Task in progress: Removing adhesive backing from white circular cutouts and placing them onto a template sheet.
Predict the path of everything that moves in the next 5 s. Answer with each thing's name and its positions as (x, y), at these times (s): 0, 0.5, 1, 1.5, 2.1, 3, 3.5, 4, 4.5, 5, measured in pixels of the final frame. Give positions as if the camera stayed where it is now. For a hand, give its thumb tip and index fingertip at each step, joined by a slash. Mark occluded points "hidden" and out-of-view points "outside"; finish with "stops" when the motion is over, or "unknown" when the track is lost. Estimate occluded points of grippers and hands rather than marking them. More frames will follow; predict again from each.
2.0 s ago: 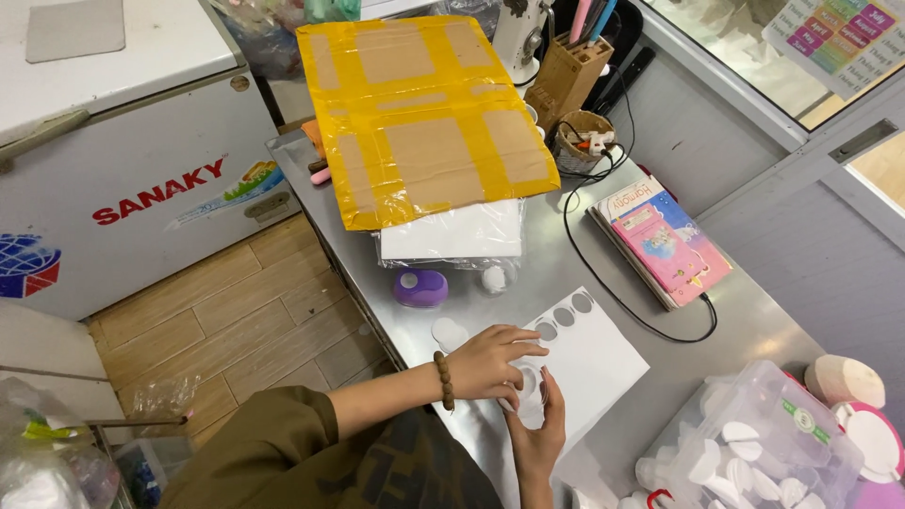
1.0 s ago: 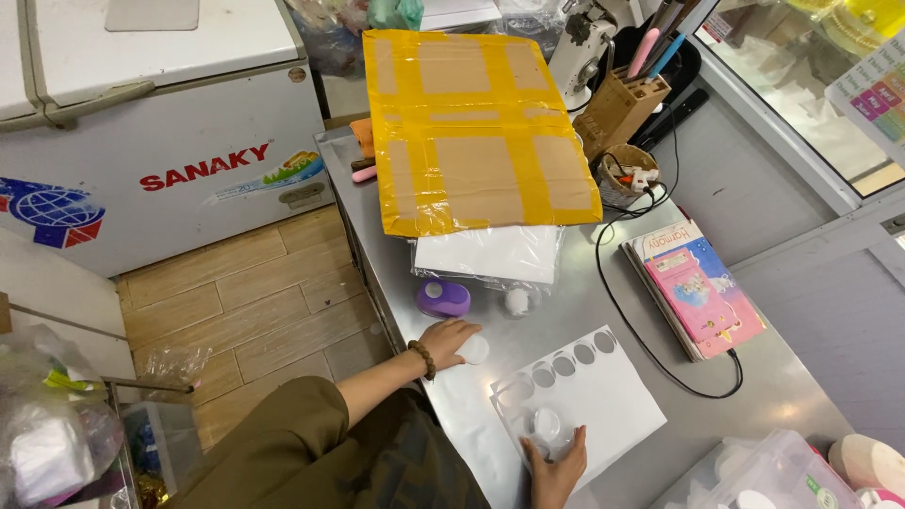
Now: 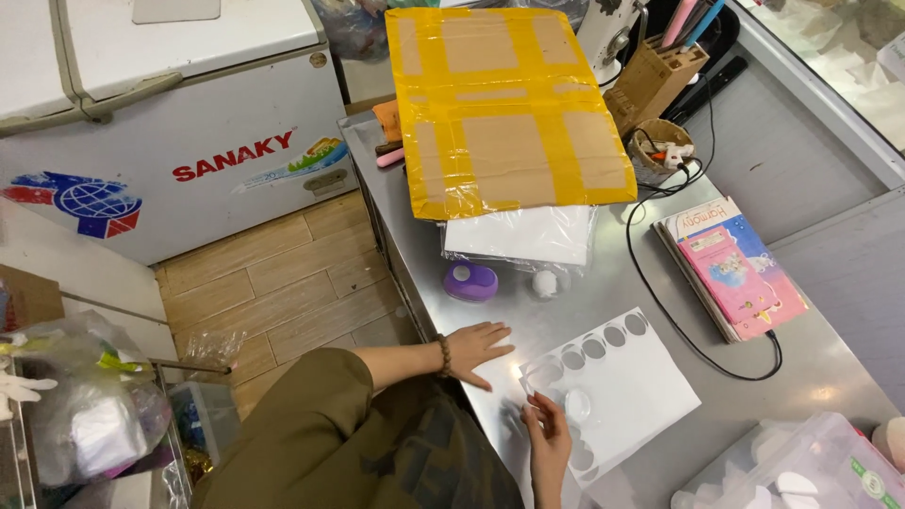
stack of white circular cutouts: (535, 357) (586, 390) (676, 450) (694, 465) (613, 455) hidden hidden hidden hidden hidden
thin translucent white circle: hidden hidden hidden (666, 451) (580, 388) (560, 377) (603, 404) (619, 423) (620, 456) (623, 474)
left hand: (487, 384)/(507, 345) (491, 372)/(513, 372) (644, 452)/(655, 404) (666, 443)/(667, 428) (582, 386)/(579, 377) (563, 376)/(562, 370) (602, 394)/(602, 398) (616, 408)/(625, 401) (627, 440)/(660, 435) (630, 469)/(630, 460)
right hand: (528, 411)/(540, 396) (530, 397)/(515, 390) (670, 464)/(665, 434) (712, 491)/(689, 457) (623, 458)/(634, 460) (589, 412)/(593, 412) (605, 428)/(609, 411) (627, 443)/(626, 431) (651, 467)/(615, 429) (637, 486)/(608, 435)

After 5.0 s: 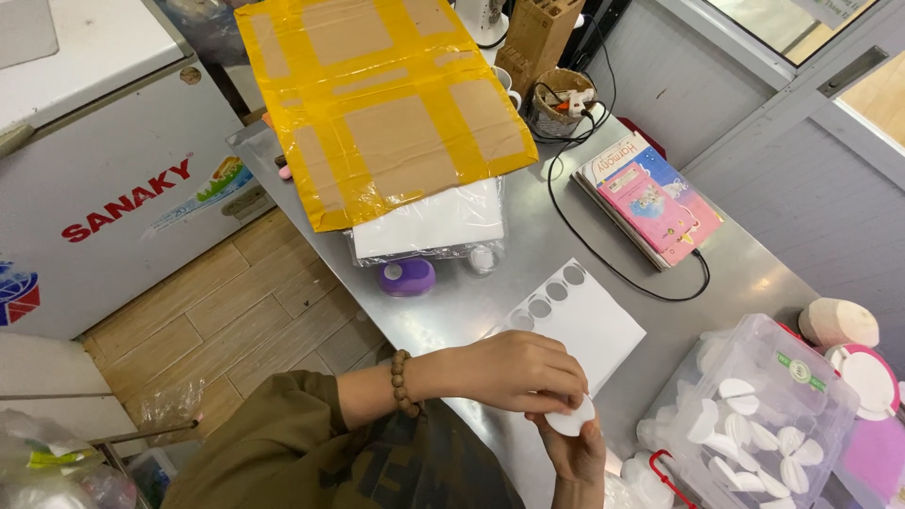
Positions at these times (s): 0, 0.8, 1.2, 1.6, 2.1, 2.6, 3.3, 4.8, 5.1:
thin translucent white circle: (570, 416) (584, 406) (580, 406) (570, 409) (564, 380) (580, 380) (579, 377) hidden hidden
left hand: (566, 412)/(566, 404) (568, 405)/(583, 394) (568, 421)/(573, 396) (569, 431)/(579, 398) (575, 378)/(566, 376) (570, 375)/(573, 366) (565, 376)/(568, 364) (536, 367)/(538, 367) (538, 371)/(539, 372)
right hand: (589, 422)/(559, 381) (600, 418)/(563, 395) (601, 415)/(563, 381) (596, 417)/(563, 380) (560, 395)/(580, 388) (576, 389)/(590, 384) (585, 383)/(587, 379) (618, 415)/(623, 417) (569, 400)/(598, 404)

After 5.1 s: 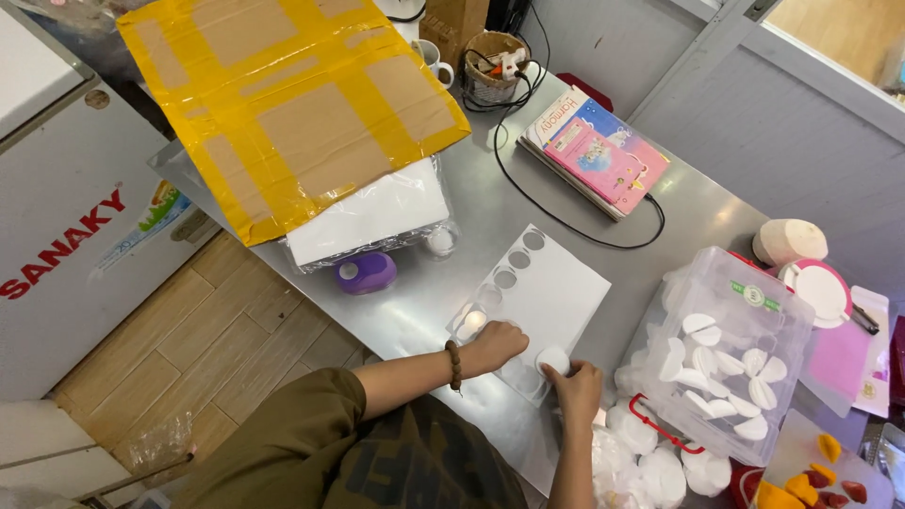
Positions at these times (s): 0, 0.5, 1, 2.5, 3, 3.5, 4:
stack of white circular cutouts: (553, 362) (567, 358) (586, 379) (559, 387) (579, 384) (564, 390) (547, 351)
white circular cutout: hidden hidden hidden (557, 338) (551, 404) (546, 373) (543, 350)
left hand: (510, 345)/(510, 346) (539, 340)/(535, 325) (566, 391)/(572, 374) (556, 341)/(570, 318) (549, 405)/(563, 382) (546, 371)/(551, 359) (541, 347)/(533, 326)
right hand: (543, 368)/(572, 367) (555, 363)/(578, 352) (647, 384)/(599, 335) (595, 366)/(575, 326) (618, 369)/(612, 326) (578, 378)/(599, 317) (564, 355)/(561, 347)

